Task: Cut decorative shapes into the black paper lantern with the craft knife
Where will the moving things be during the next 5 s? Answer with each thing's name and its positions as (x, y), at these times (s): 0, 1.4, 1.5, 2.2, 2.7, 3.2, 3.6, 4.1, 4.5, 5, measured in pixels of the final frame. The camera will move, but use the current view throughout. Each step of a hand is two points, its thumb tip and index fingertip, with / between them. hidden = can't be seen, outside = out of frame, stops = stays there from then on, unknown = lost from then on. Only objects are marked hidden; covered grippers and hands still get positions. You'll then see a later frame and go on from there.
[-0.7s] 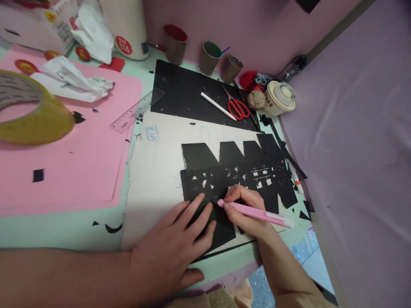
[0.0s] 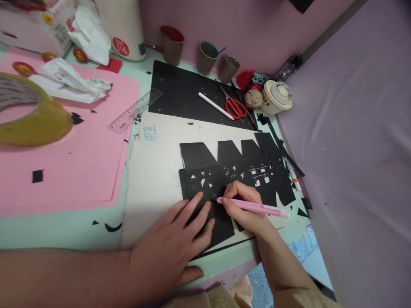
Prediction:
pink craft knife: (250, 207) (251, 207) (251, 207) (251, 207) (259, 200) (258, 193) (262, 194) (267, 196) (263, 198) (262, 200)
black paper lantern cutout: (234, 180) (234, 180) (234, 180) (234, 180) (234, 180) (234, 180) (241, 178) stops
left hand: (207, 271)/(212, 225) (207, 272)/(212, 225) (206, 271)/(212, 225) (206, 273)/(212, 225) (207, 272)/(212, 223) (207, 196)/(185, 160) (192, 166)/(183, 154) (220, 199)/(217, 197) stops
right hand: (222, 199)/(231, 205) (223, 199)/(231, 205) (223, 198)/(231, 204) (224, 198)/(231, 205) (233, 190)/(239, 197) (233, 187)/(238, 194) (239, 191)/(243, 196) (241, 196)/(246, 202) (238, 199)/(242, 205) (237, 202)/(241, 208)

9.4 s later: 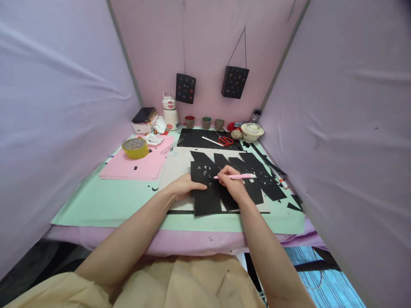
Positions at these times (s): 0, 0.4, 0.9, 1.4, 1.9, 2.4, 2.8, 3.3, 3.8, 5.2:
pink craft knife: (234, 176) (232, 177) (232, 177) (231, 177) (240, 175) (221, 180) (219, 183) (251, 173) (288, 192) (221, 166)
black paper lantern cutout: (233, 178) (230, 172) (233, 170) (233, 170) (229, 175) (229, 175) (229, 175) (229, 175) (229, 175) (224, 176)
left hand: (208, 181)/(210, 180) (206, 179)/(205, 179) (206, 180)/(203, 179) (206, 179)/(204, 178) (185, 157)/(183, 156) (206, 172)/(205, 169) (207, 173)/(208, 172) (201, 168)/(201, 167) (195, 163)/(195, 162) (184, 158)/(184, 156)
right hand: (218, 174)/(222, 179) (217, 176)/(221, 180) (217, 177)/(220, 182) (217, 177)/(220, 182) (223, 168)/(225, 173) (209, 178)/(213, 174) (209, 180)/(210, 178) (247, 167)/(247, 164) (284, 185)/(285, 183) (204, 163)/(204, 164)

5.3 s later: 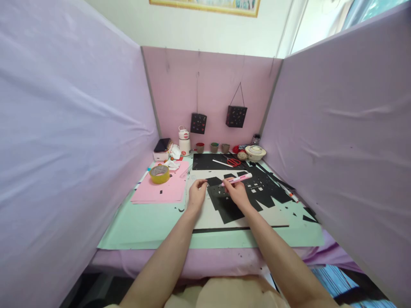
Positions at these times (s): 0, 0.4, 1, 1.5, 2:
pink craft knife: (236, 180) (235, 182) (231, 185) (232, 183) (225, 192)
left hand: (206, 180)/(205, 178) (210, 184)/(208, 181) (216, 197)/(214, 190) (208, 180)/(204, 174) unknown
right hand: (224, 180)/(223, 184) (224, 185)/(225, 187) (220, 189)/(222, 190) (219, 185)/(221, 188) (215, 191)/(217, 196)

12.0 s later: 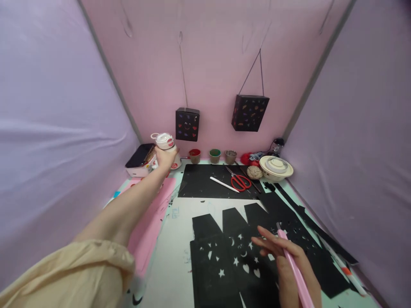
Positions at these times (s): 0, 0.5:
pink craft knife: (294, 269) (310, 281)
left hand: (170, 146)/(164, 144) (173, 157)/(164, 149)

